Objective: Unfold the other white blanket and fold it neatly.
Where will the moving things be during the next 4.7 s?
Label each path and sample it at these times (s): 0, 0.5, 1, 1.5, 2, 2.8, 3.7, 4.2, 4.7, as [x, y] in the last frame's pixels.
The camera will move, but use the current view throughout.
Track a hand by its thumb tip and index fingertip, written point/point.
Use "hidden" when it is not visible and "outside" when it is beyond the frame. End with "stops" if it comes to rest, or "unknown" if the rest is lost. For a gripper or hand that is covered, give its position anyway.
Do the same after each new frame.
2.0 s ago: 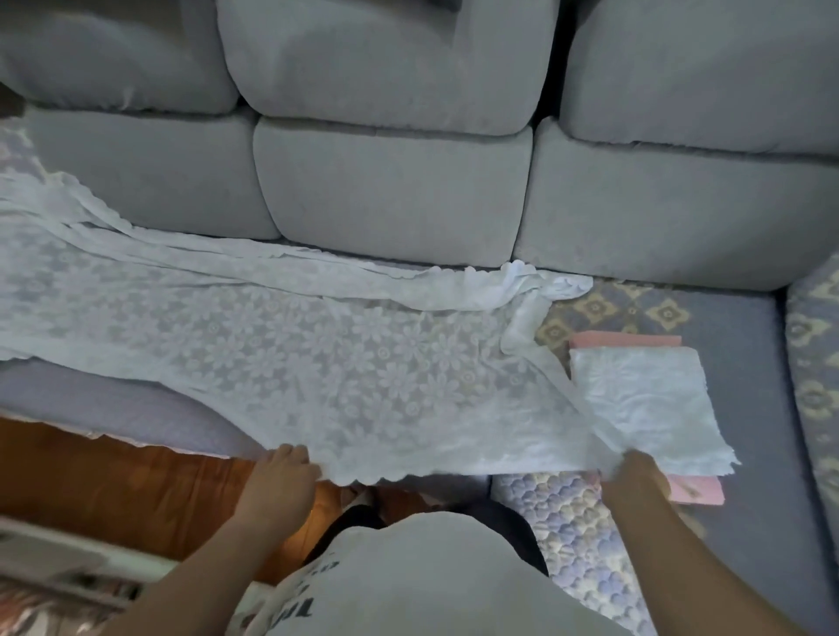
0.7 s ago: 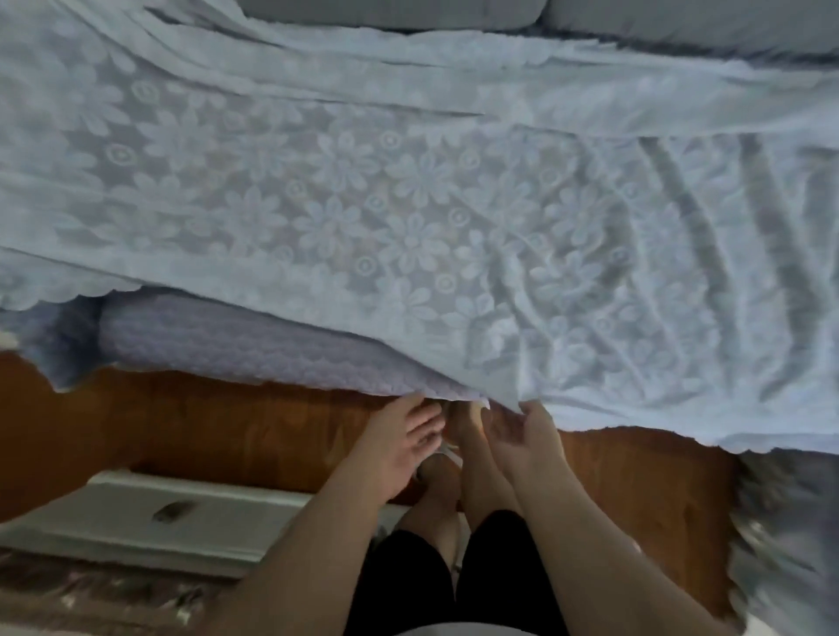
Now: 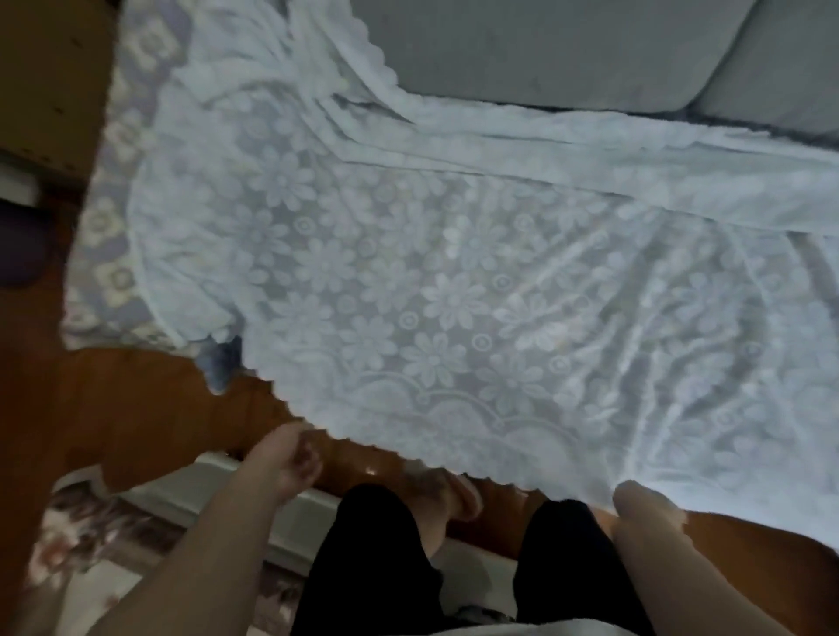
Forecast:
white floral lace blanket: [524, 295] [361, 237] [253, 246] [240, 208] [202, 193] [314, 259] [387, 191] [354, 188] [325, 196]
left hand: [316, 429]/[315, 435] [141, 318]/[145, 327] [107, 274]/[88, 266] [51, 256]/[65, 268] [58, 284]/[61, 297] [183, 291]/[185, 255] [276, 13]/outside [154, 2]/outside [143, 74]/[149, 70]
right hand: [605, 484]/[610, 489] [302, 288]/[305, 290] [209, 75]/[202, 27] outside [130, 29]/outside [348, 199]/[357, 163] [487, 140]/[492, 114] [458, 160]/[472, 118] [487, 150]/[474, 146]

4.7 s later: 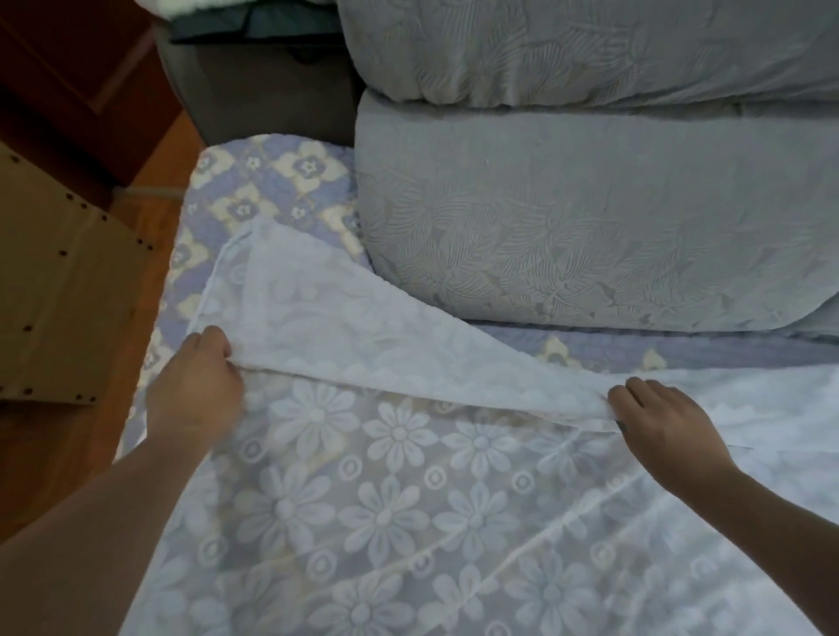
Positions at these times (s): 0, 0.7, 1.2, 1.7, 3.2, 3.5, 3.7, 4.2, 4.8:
white floral lace blanket: [459, 485] [503, 337] [497, 341] [459, 416] [821, 529] [808, 546] [825, 538] outside outside
left hand: [219, 365]/[226, 359] [172, 56]/[202, 47] [302, 177]/[230, 96] [90, 567]/[73, 587] outside outside outside outside outside
right hand: [645, 413]/[633, 412] [769, 98]/[765, 116] [628, 190]/[655, 107] [467, 281]/[463, 218] outside outside outside outside outside

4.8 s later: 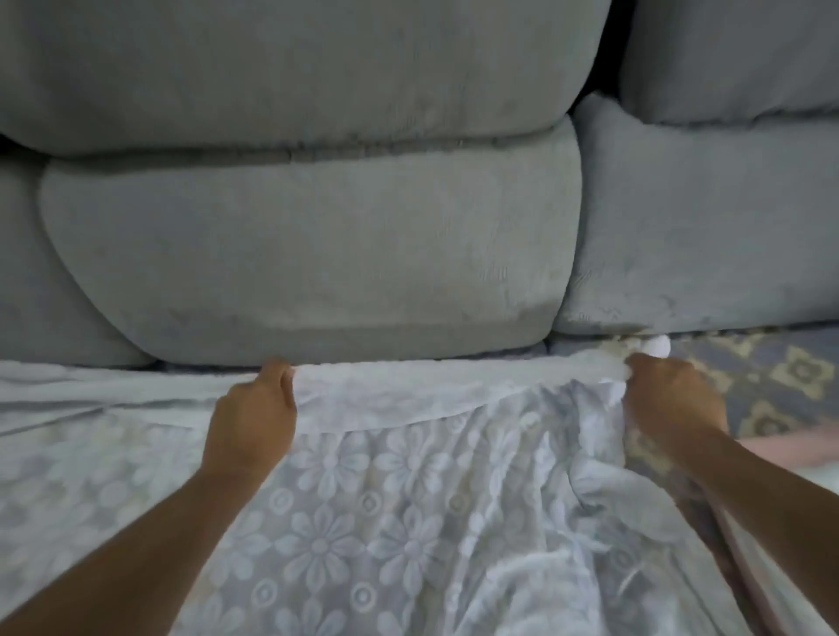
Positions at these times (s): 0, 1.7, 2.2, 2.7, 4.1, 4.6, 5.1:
white floral lace blanket: [341, 492] [591, 605] [688, 600] [697, 584] [641, 460] [674, 445] [695, 570]
left hand: [284, 373]/[282, 379] [622, 280]/[624, 241] [763, 197]/[774, 222] [789, 244]/[805, 228] [774, 224]/[796, 204] [763, 215]/[788, 200] [784, 298]/[822, 259]
right hand: [649, 381]/[638, 375] outside outside outside [757, 415]/[757, 369] [820, 391]/[830, 355] outside

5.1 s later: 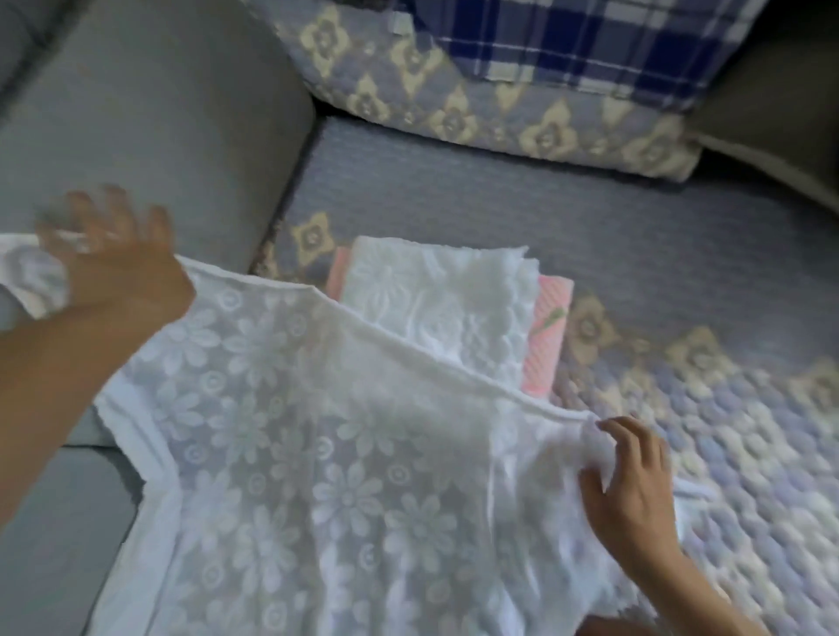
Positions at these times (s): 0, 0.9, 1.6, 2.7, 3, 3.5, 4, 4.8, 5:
white floral lace blanket: [341, 498] [331, 568] outside outside hidden hidden hidden hidden hidden
left hand: [174, 270]/[149, 223] [481, 495]/[470, 459] outside outside outside outside unknown
right hand: [591, 464]/[602, 426] [758, 514]/[761, 536] outside outside outside unknown

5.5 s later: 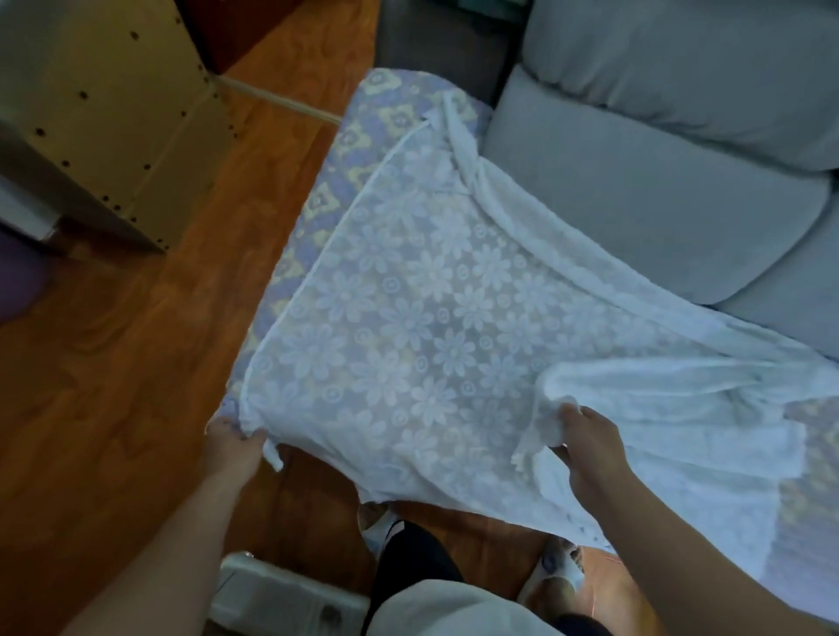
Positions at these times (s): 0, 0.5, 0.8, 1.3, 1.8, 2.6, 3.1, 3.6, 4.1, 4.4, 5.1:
white floral lace blanket: [511, 348] [534, 391] [718, 476] outside outside outside outside outside outside outside hidden
left hand: [261, 432]/[251, 426] [227, 451]/[216, 469] [566, 506]/[567, 461] outside outside outside outside unknown
right hand: [563, 405]/[557, 432] [606, 445]/[586, 446] outside unknown

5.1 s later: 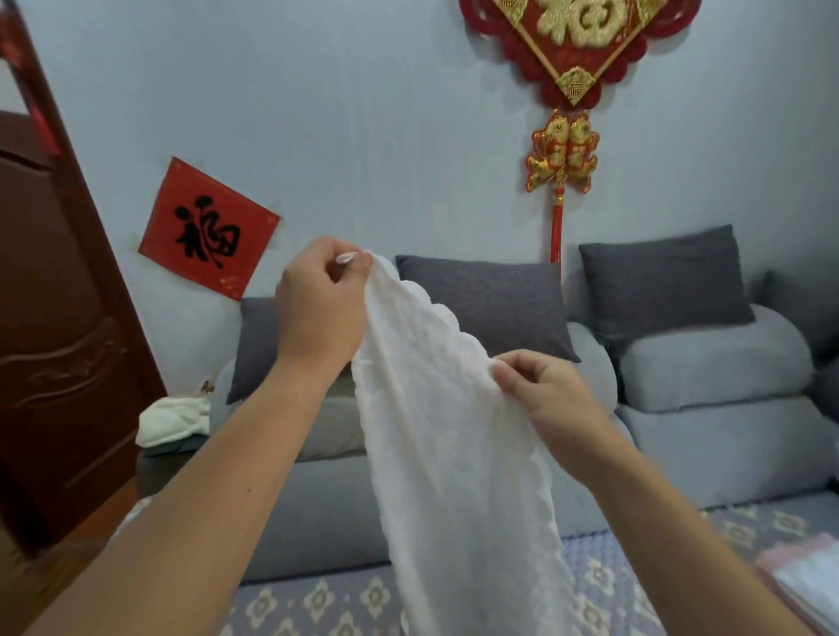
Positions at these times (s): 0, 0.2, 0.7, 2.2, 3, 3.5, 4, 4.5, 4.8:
white floral lace blanket: [465, 511] [475, 527] [452, 527] [410, 525] [338, 398] [210, 353] [166, 409] [253, 495] [283, 505]
left hand: [356, 251]/[362, 263] [388, 255]/[393, 267] [373, 251]/[383, 264] [299, 215]/[303, 225] [157, 177]/[157, 190] [3, 90]/[20, 108] [31, 191]/[24, 195] [270, 352]/[255, 369] [267, 313]/[272, 325]
right hand: [491, 365]/[483, 380] [480, 396]/[490, 416] [505, 417]/[500, 438] [473, 393]/[460, 377] [317, 234]/[321, 254] [251, 108]/[252, 120] [245, 244]/[243, 253] [262, 342]/[264, 351] [319, 446]/[327, 445]

